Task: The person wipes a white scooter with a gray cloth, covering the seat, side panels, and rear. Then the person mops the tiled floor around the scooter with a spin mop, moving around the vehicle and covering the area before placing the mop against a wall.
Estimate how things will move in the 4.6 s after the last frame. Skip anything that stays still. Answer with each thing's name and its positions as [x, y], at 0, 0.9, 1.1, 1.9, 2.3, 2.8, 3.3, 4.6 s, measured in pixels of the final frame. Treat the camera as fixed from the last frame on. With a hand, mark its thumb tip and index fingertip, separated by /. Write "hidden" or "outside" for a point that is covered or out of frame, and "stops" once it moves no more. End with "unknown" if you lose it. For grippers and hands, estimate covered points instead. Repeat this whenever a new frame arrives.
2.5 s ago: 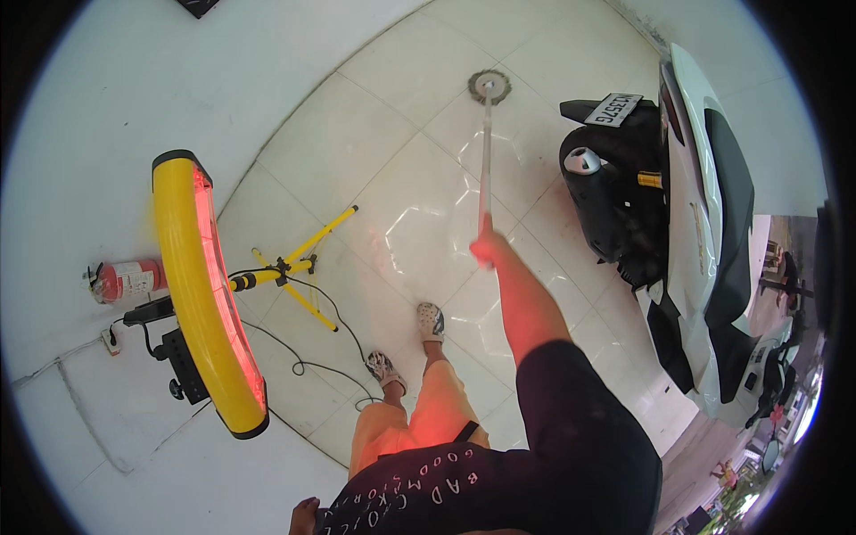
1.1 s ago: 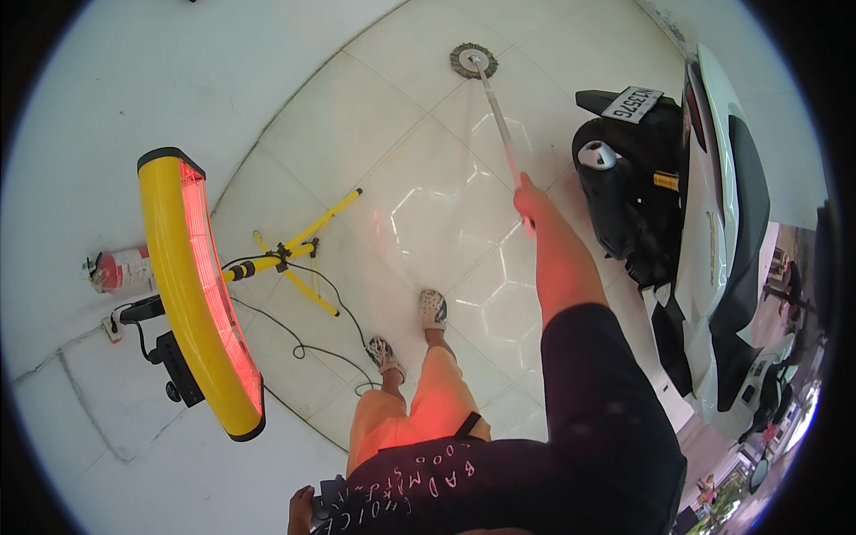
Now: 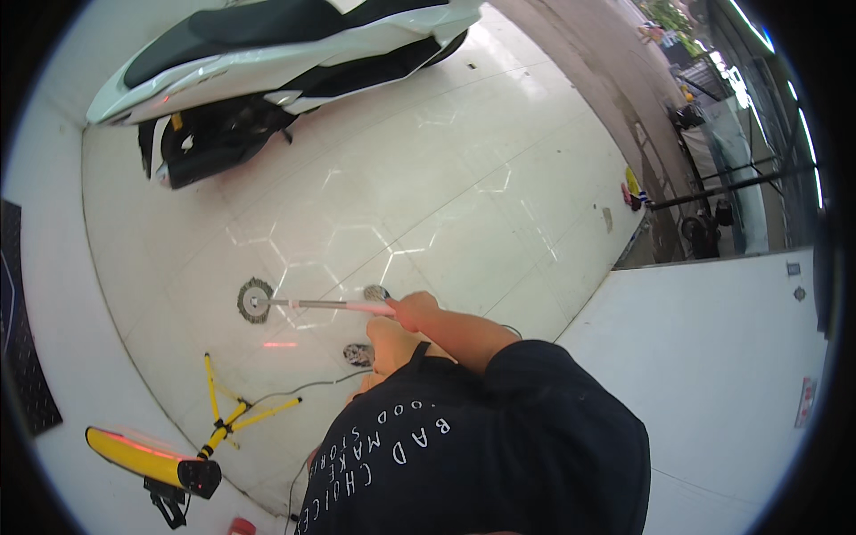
spin mop with round head: [314, 304] [376, 172] [403, 211] [507, 179] [625, 148] [638, 103] [654, 83] outside
gray cloth: hidden [437, 459] [428, 460] [316, 332] [434, 286] [455, 235] [583, 74] outside
left hand: [318, 446]/[322, 447] [419, 448]/[414, 449] [412, 455]/[410, 456] [300, 313]/[297, 315] [437, 261]/[431, 257] [453, 210]/[447, 208] [586, 72]/[575, 66] outside
right hand: [405, 317]/[391, 303] [416, 212]/[406, 200] [481, 270]/[469, 253] [513, 287]/[503, 268] [596, 259]/[592, 242] [623, 200]/[621, 193] [643, 161]/[643, 159] outside

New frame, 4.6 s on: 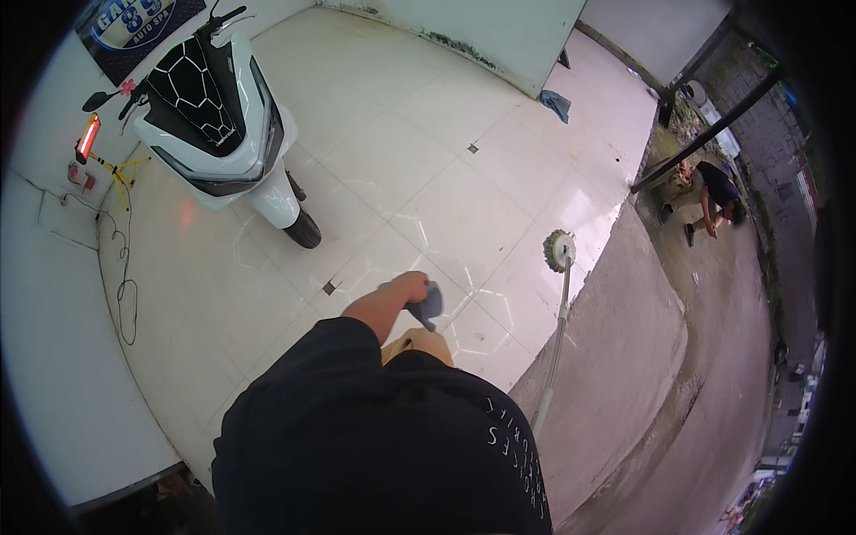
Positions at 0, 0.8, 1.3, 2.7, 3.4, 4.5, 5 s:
spin mop with round head: [560, 328] [638, 154] [642, 101] [565, 37] [556, 40] stops
gray cloth: [427, 304] [611, 153] [534, 217] [608, 127] [602, 65] [589, 34] [584, 38]
left hand: [419, 298]/[425, 289] [608, 145]/[607, 143] [530, 201]/[523, 204] [604, 123]/[601, 129] [598, 57]/[592, 57] [607, 111]/[601, 116] [589, 88]/[583, 94]
right hand: [523, 452]/[542, 441] [668, 254]/[669, 247] [669, 150]/[667, 147] [544, 18]/[546, 25] [607, 69]/[592, 64] [592, 31]/[586, 37] [582, 35]/[579, 38]

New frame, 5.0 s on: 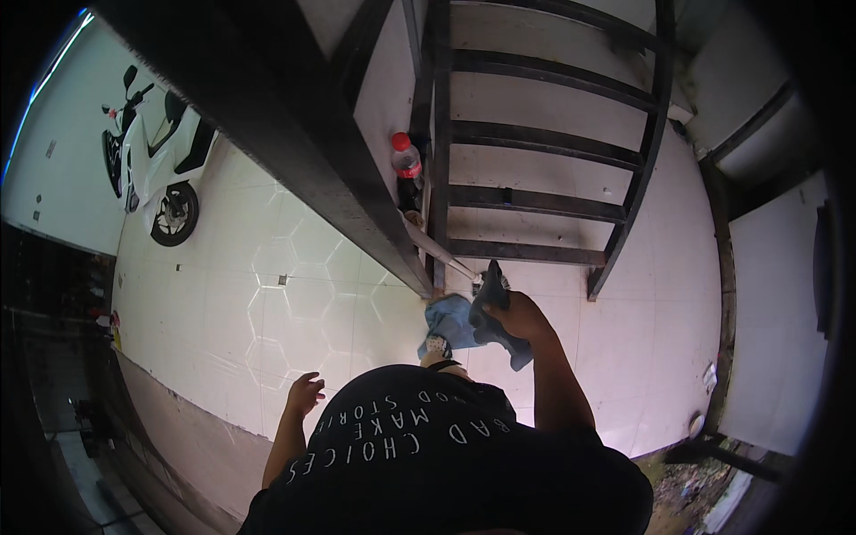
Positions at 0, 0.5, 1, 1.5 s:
gray cloth: [495, 316] [550, 393] [625, 203] [530, 73]
left hand: [322, 383]/[318, 375] [373, 421]/[371, 409] [367, 408]/[364, 404] [490, 417]/[480, 422]
right hand: [483, 311]/[492, 304] [544, 369]/[554, 378] [641, 197]/[636, 197] [529, 85]/[533, 75]

